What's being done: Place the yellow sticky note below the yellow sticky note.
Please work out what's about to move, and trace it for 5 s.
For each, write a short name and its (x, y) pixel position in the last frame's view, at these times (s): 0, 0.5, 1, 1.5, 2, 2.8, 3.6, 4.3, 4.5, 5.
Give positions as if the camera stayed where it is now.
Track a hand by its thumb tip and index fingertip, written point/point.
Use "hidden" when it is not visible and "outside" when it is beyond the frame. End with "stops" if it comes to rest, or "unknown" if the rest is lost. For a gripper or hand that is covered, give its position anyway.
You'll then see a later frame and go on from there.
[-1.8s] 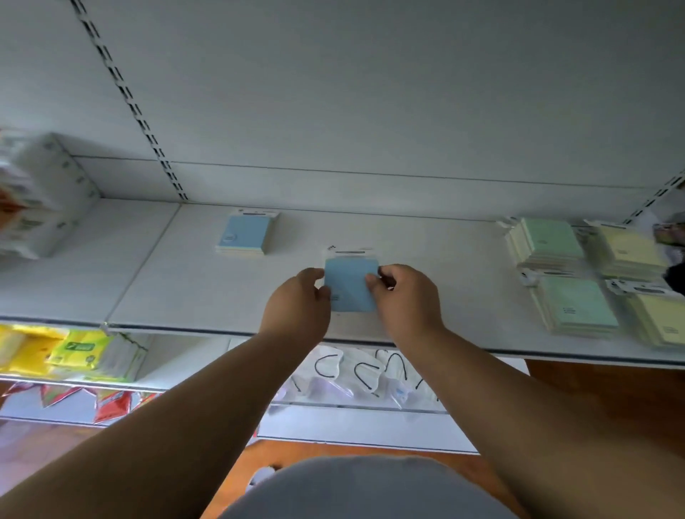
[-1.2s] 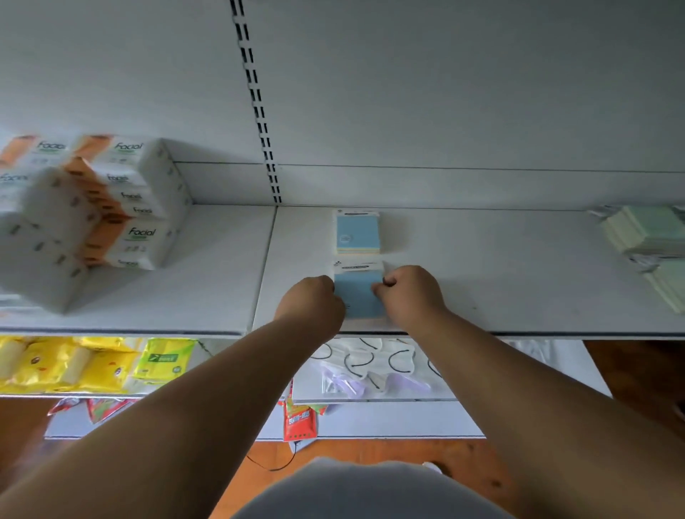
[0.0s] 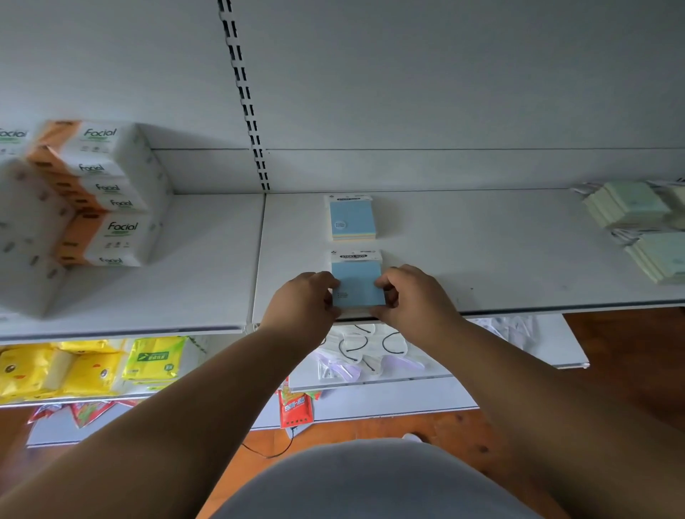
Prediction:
green sticky note stack: (629, 203) (629, 203) (629, 203) (629, 203) (621, 196) (514, 214) (508, 226) (491, 212) (496, 207) (491, 206)
left hand: (334, 305)/(335, 279) (350, 313)/(338, 271) (510, 289)/(508, 268) (632, 227)/(616, 218) (618, 195)/(595, 214) (515, 234)/(505, 197) (497, 244)/(487, 211) (491, 200)/(478, 217) (484, 225)/(460, 209) (477, 225)/(469, 210)
right hand: (372, 310)/(376, 285) (379, 306)/(385, 275) (543, 255)/(546, 244) (665, 205)/(667, 192) (621, 207)/(619, 203) (541, 206)/(522, 194) (521, 235)/(519, 216) (504, 186)/(507, 212) (515, 209)/(520, 201) (515, 228)/(511, 215)

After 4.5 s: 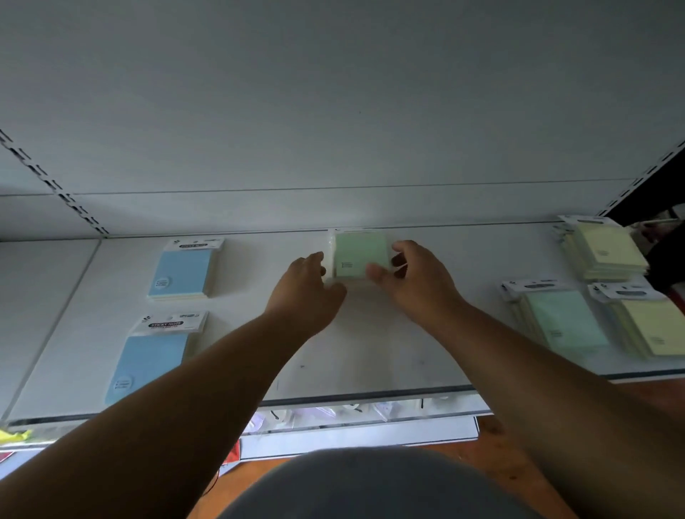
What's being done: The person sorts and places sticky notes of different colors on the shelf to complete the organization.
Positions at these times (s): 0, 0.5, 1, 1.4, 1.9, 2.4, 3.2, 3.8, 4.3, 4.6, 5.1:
green sticky note stack: (560, 318) (560, 318) (560, 318) (560, 318) (560, 318) (560, 318) (560, 318) (549, 309) (488, 318) (407, 337) (383, 330)
left hand: (337, 281)/(321, 258) (334, 279)/(329, 260) (345, 276)/(325, 251) (335, 271)/(329, 259) (322, 282)/(327, 266) (344, 258)/(327, 242) (394, 310)/(396, 289) (535, 327)/(524, 328) (463, 345)/(470, 301) (380, 368)/(395, 319) (350, 351)/(353, 332)
right hand: (367, 265)/(389, 249) (379, 283)/(380, 265) (372, 274)/(388, 257) (373, 269)/(385, 260) (383, 280)/(389, 267) (394, 235)/(387, 233) (438, 291)/(437, 275) (552, 325)/(573, 302) (487, 344)/(500, 306) (412, 359)/(417, 316) (385, 343)/(393, 315)

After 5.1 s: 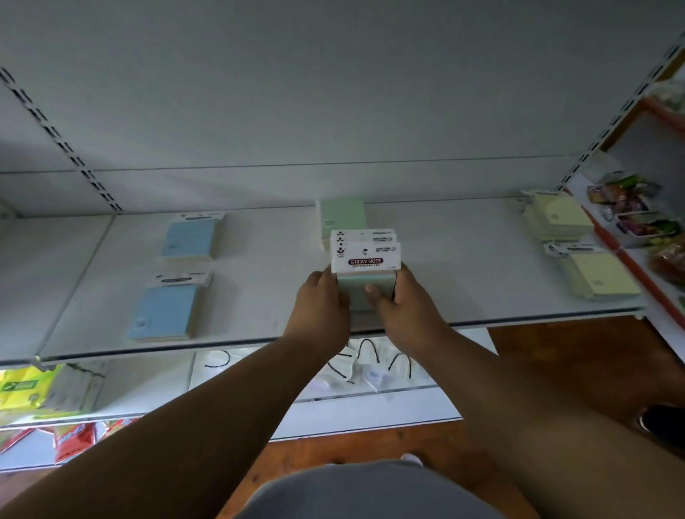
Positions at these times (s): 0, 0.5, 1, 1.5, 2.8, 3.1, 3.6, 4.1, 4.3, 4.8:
green sticky note stack: (365, 275) (357, 285) (355, 284) (355, 285) (355, 287) (356, 287) (355, 288) (353, 287) stops
left hand: (337, 295)/(339, 280) (336, 284)/(328, 302) (335, 316)/(329, 307) (333, 312)/(329, 300) (333, 279)/(340, 278) (333, 274)/(337, 270) (338, 282)/(325, 268) (339, 284)/(336, 272) (335, 281)/(324, 267) (459, 269)/(463, 250)
right hand: (366, 284)/(373, 263) (353, 269)/(378, 288) (366, 313)/(376, 296) (373, 313)/(387, 305) (385, 252)/(369, 271) (381, 254)/(356, 261) (379, 256)/(369, 258) (377, 260)/(369, 263) (380, 260)/(371, 263) (491, 240)/(493, 229)

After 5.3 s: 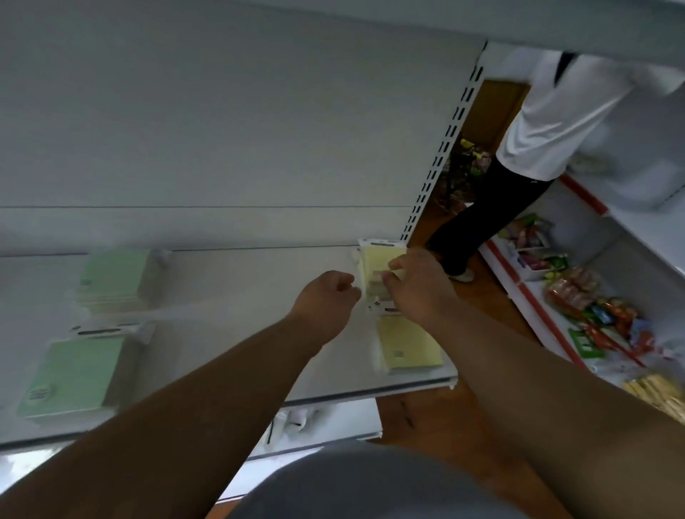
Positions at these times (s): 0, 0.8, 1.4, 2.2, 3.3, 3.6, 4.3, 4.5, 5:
yellow sticky note stack: (380, 264) (294, 283) (279, 301) (321, 270) stops
yellow sticky note stack: (407, 340) (407, 340) (407, 340) (407, 340) (407, 340) (407, 340) (400, 330) (394, 329) (370, 345)
left hand: (358, 286)/(352, 275) (274, 309)/(272, 282) (249, 333)/(256, 291) (305, 272)/(294, 284) (298, 292)/(293, 278) (295, 297)/(287, 276) (386, 338)/(372, 324) (382, 340)/(381, 341) (347, 355)/(351, 348)
right hand: (382, 270)/(388, 267) (307, 292)/(312, 260) (286, 315)/(293, 289) (327, 253)/(343, 267) (345, 293)/(349, 287) (348, 293)/(349, 283) (393, 328)/(417, 308) (390, 331)/(413, 310) (376, 338)/(397, 317)

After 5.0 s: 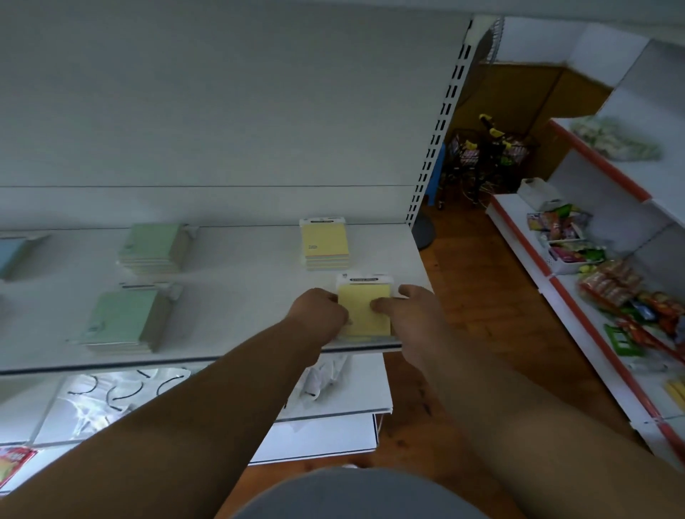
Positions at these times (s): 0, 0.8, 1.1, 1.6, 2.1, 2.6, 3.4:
yellow sticky note stack: (363, 307) (323, 300) (328, 308) stops
left hand: (342, 315)/(347, 311) (305, 320)/(296, 305) (309, 320)/(302, 318) (306, 331)/(300, 302) (299, 336)/(303, 305) (290, 319)/(287, 289) (295, 243)/(304, 247)
right hand: (369, 301)/(394, 286) (340, 314)/(345, 293) (353, 299)/(356, 317) (336, 333)/(346, 312) (338, 333)/(350, 299) (362, 317)/(361, 298) (337, 227)/(332, 237)

